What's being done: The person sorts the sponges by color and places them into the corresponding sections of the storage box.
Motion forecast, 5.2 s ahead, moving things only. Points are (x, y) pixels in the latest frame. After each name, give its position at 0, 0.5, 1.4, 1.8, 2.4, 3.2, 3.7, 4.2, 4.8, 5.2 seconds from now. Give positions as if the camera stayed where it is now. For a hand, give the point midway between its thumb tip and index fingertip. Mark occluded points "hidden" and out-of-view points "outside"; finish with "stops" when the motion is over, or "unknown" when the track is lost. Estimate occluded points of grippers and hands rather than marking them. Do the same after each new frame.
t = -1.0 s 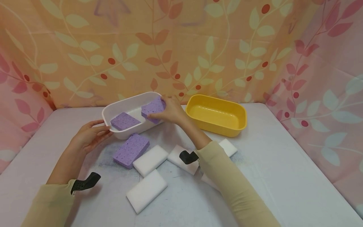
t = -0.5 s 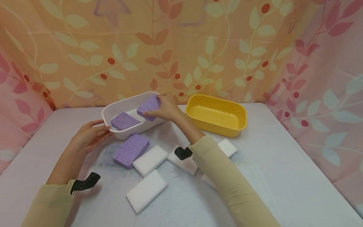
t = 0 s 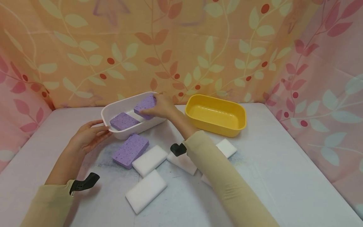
right hand: (145, 104) (145, 103) (148, 103) (147, 104) (143, 110) (134, 121) (128, 127) (124, 134) (123, 141) (123, 149)

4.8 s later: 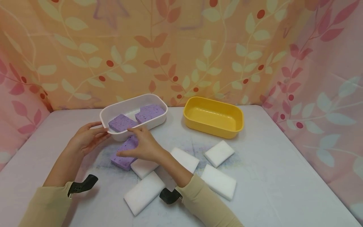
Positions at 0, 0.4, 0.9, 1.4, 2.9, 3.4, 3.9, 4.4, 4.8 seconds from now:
purple sponge: (127, 153) (127, 153) (127, 153) (127, 153) (121, 153) (122, 148) (126, 141) (126, 133) (126, 125)
right hand: (121, 142) (122, 151) (124, 153) (124, 154) (120, 151) (121, 147) (125, 141) (125, 134) (126, 126)

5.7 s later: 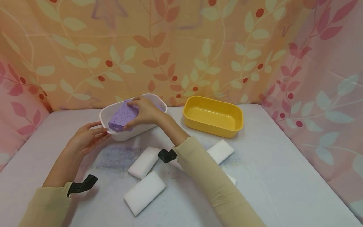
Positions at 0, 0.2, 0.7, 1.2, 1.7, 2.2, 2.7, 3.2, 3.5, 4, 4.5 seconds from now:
right hand: (124, 114) (124, 114) (122, 113) (121, 115) (120, 118) (119, 118) (121, 115) (126, 114) (130, 113) (133, 113) (138, 113)

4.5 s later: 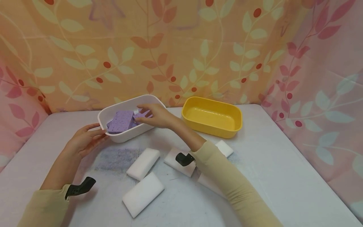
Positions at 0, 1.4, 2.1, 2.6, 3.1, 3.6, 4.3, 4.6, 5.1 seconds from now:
left hand: (102, 126) (102, 126) (102, 126) (100, 127) (102, 126) (103, 125) (113, 123) (122, 126) (136, 138)
right hand: (136, 114) (165, 116) (178, 118) (185, 118) (195, 118) (203, 117) (218, 115) (223, 114) (233, 113)

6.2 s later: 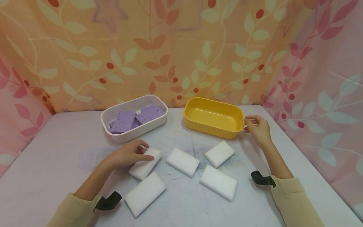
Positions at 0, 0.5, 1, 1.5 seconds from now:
white sponge: (146, 164) (146, 164) (145, 162) (143, 156)

